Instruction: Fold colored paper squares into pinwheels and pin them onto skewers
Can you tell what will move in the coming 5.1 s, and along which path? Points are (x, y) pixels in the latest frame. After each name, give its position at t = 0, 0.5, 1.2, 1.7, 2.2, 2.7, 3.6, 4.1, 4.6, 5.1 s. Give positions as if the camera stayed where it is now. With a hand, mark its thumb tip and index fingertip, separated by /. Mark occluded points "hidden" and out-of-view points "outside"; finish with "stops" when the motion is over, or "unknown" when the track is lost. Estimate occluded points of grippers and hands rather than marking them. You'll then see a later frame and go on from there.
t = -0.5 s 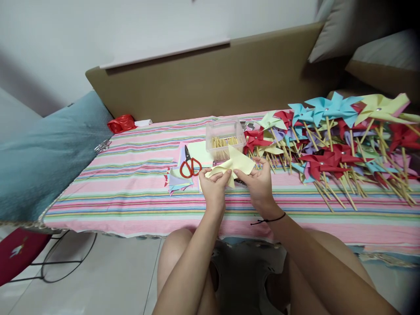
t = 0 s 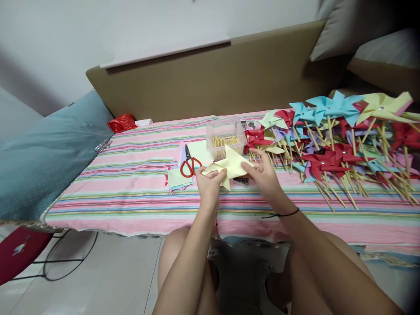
yellow paper pinwheel: (230, 166) (237, 181) (237, 181) (236, 180) (238, 180) (238, 180) (211, 174) (216, 175) (229, 174) (231, 173)
small metal pin: hidden hidden hidden hidden hidden hidden hidden (251, 170) (236, 179) (236, 177)
left hand: (227, 169)/(208, 167) (236, 181)/(216, 172) (236, 181)/(216, 172) (236, 181)/(216, 171) (237, 180)/(218, 171) (237, 181)/(219, 170) (210, 172)/(192, 168) (216, 174)/(197, 169) (228, 176)/(209, 170) (232, 175)/(213, 169)
right hand: (242, 164)/(249, 152) (250, 181)/(248, 183) (239, 181)/(245, 175) (238, 180)/(247, 158) (240, 180)/(250, 157) (239, 180)/(248, 158) (242, 176)/(239, 181) (251, 168)/(253, 171) (239, 179)/(240, 178) (237, 176)/(237, 177)

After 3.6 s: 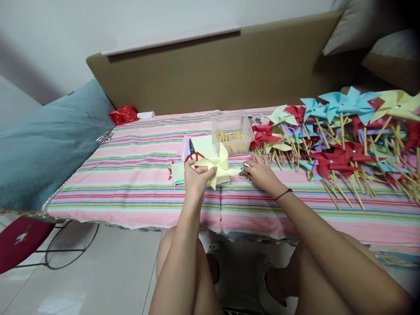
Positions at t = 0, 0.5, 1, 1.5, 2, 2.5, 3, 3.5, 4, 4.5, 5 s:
yellow paper pinwheel: (218, 168) (224, 170) (237, 169) (239, 168) (239, 168) (241, 169) (244, 171) stops
small metal pin: hidden (258, 166) (244, 173) stops
left hand: (217, 167)/(198, 161) (224, 168)/(203, 163) (236, 171)/(216, 164) (240, 170)/(220, 164) (242, 170)/(220, 163) (242, 171)/(221, 163) (244, 173)/(224, 164) (243, 175)/(225, 164) (245, 175)/(225, 164) (244, 177)/(226, 166) (245, 173)/(225, 164)
right hand: (248, 172)/(244, 177) (259, 164)/(260, 167) (248, 174)/(249, 174) (246, 171)/(246, 172) (245, 171)/(245, 173) (245, 172)/(245, 173) (247, 173)/(256, 159) (245, 175)/(256, 155) (247, 174)/(258, 154) (247, 176)/(256, 153) (248, 172)/(255, 150)

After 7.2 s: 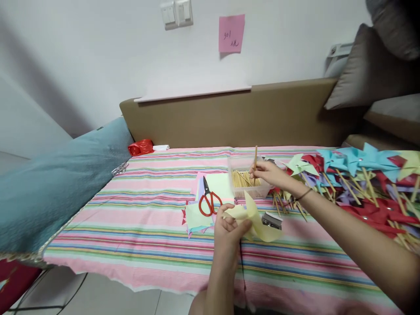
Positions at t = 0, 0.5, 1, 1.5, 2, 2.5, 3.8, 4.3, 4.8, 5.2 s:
yellow paper pinwheel: (253, 220) (273, 273) hidden hidden hidden hidden hidden hidden outside outside
wooden skewer: (255, 165) outside hidden hidden hidden hidden hidden hidden outside outside
left hand: (251, 219)/(232, 208) (295, 290)/(250, 235) unknown
right hand: (251, 171)/(249, 171) (359, 297)/(345, 310) unknown

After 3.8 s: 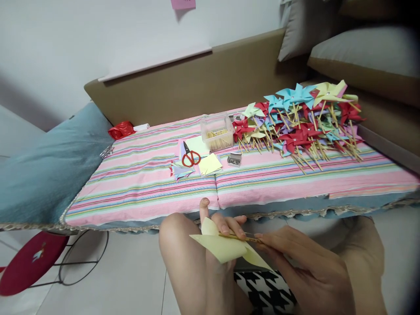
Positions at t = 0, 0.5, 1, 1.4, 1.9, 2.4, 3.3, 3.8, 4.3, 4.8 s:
yellow paper pinwheel: (226, 246) (235, 239) (229, 195) (241, 183) (238, 180) (248, 158) (254, 106) (259, 106) stops
small metal pin: hidden hidden hidden (241, 183) (237, 180) (246, 158) hidden hidden hidden hidden
wooden skewer: (248, 239) (252, 236) (248, 223) (259, 214) (255, 209) (264, 188) (264, 124) (263, 123) hidden hidden
left hand: (199, 230)/(205, 203) (212, 215)/(206, 197) (228, 193)/(205, 186) (232, 189)/(222, 186) (234, 187)/(217, 182) (265, 175)/(259, 177) (222, 159)/(218, 159) (196, 160)/(193, 160) unknown
right hand: (263, 245)/(255, 244) (261, 242)/(252, 239) (264, 243)/(263, 251) (270, 236)/(268, 240) (266, 231)/(263, 235) (271, 213)/(266, 218) (269, 126)/(269, 128) (263, 143)/(263, 151) (214, 174)/(207, 170) (209, 165)/(209, 169)

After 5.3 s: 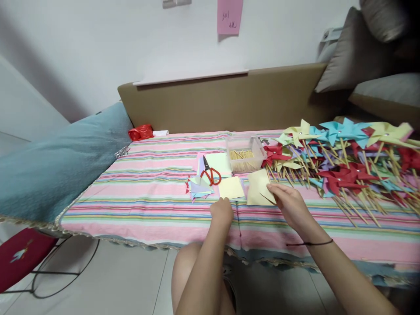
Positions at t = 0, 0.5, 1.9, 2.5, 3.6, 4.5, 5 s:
yellow paper square with slits: (261, 188) (279, 213) (328, 299) (308, 281) outside outside outside
left hand: (231, 208)/(229, 204) (246, 201)/(254, 210) outside/(323, 293) (331, 299)/(290, 264) outside/(338, 312) outside outside/(337, 314)
right hand: (267, 185)/(263, 189) (304, 218)/(293, 219) (357, 312)/(359, 309) outside/(342, 253) outside/(326, 244) outside/(325, 246) outside/(327, 247)

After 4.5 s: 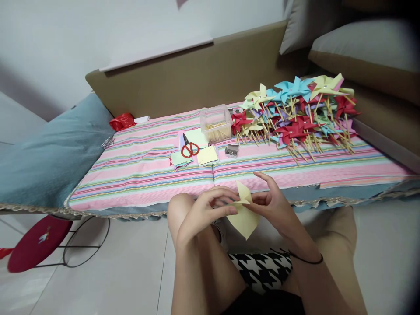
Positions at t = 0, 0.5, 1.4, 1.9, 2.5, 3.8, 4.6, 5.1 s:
yellow paper square with slits: (244, 213) (247, 214) (245, 215) (244, 214) (245, 216) (243, 198) (225, 187) (231, 191)
left hand: (240, 207)/(242, 202) (246, 208)/(240, 200) (248, 205)/(235, 199) (247, 204)/(234, 197) (244, 208)/(231, 195) (241, 195)/(221, 192) (221, 186)/(205, 183) (229, 190)/(208, 187)
right hand: (244, 200)/(252, 174) (247, 202)/(253, 174) (246, 202)/(251, 175) (246, 203)/(252, 174) (246, 208)/(251, 176) (245, 194)/(261, 171) (245, 202)/(236, 198) (239, 198)/(239, 198)

